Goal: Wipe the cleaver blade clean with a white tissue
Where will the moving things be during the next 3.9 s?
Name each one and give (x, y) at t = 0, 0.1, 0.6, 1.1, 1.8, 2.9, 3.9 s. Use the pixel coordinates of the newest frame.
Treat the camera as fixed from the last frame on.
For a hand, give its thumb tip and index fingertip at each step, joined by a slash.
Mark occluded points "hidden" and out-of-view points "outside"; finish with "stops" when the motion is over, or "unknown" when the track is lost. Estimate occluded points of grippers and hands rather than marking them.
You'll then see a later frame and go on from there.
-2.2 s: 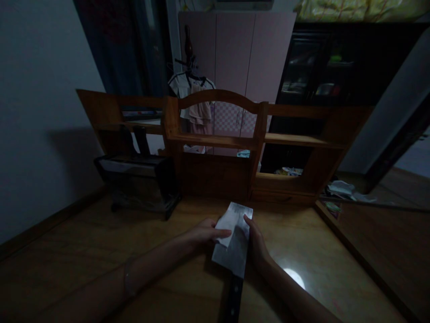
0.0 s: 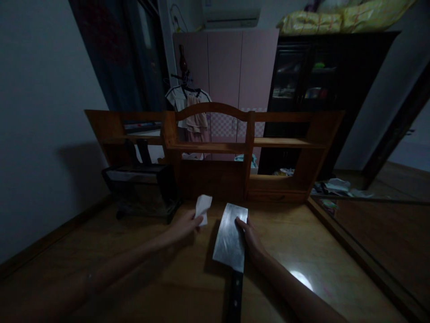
white tissue: (202, 209) (205, 200) (219, 203) (213, 209) (210, 206) (227, 216) (228, 227)
left hand: (206, 215)/(203, 220) (207, 210)/(206, 211) (217, 207)/(216, 193) (210, 214)/(213, 206) (206, 210)/(210, 203) (222, 228)/(229, 219) (220, 242)/(232, 225)

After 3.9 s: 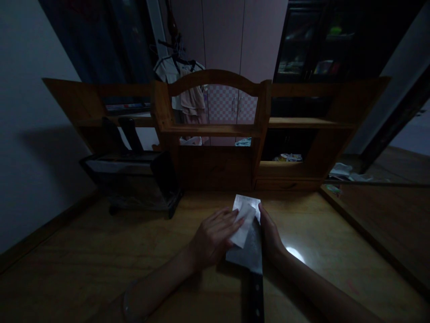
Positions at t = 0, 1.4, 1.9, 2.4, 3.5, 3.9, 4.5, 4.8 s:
white tissue: (243, 224) (252, 249) (238, 221) (252, 245) (252, 256) (255, 266) (258, 266) (258, 266)
left hand: (235, 244)/(246, 222) (247, 267)/(258, 240) (237, 232)/(241, 215) (249, 263)/(257, 238) (247, 282)/(263, 251) (245, 292)/(264, 260) (250, 280)/(263, 257) (250, 278)/(262, 256)

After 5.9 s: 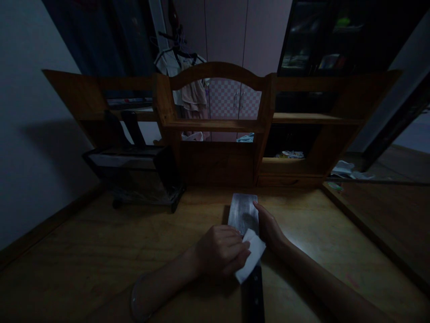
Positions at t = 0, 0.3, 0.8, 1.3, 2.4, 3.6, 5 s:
white tissue: (252, 251) (252, 246) (252, 240) (250, 233) stops

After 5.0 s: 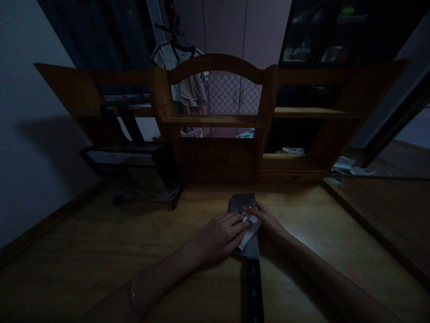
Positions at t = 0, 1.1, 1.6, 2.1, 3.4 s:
white tissue: (249, 230) (256, 230) (259, 237) (261, 245) (261, 242)
left hand: (244, 236)/(254, 226) (251, 255)/(260, 233) (255, 262)/(266, 238) (255, 265)/(268, 248) (254, 252)/(266, 242)

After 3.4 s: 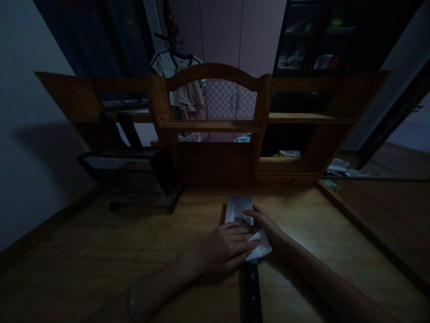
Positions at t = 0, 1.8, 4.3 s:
white tissue: (257, 245) (256, 246) (250, 226)
left hand: (250, 256)/(262, 245) (251, 267)/(262, 250) (251, 249)/(256, 223)
right hand: (245, 212)/(242, 209) (256, 197)/(240, 205) (258, 197)/(243, 201)

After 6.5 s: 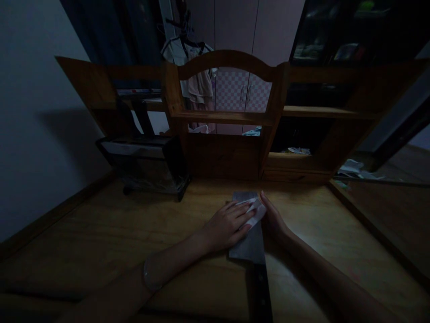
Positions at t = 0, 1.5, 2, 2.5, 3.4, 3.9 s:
white tissue: (253, 212) (247, 201) stops
left hand: (251, 228)/(258, 212) (251, 219)/(253, 198) (252, 221)/(255, 199) (249, 218)/(250, 198) (249, 220)/(252, 200) (249, 222)/(252, 202)

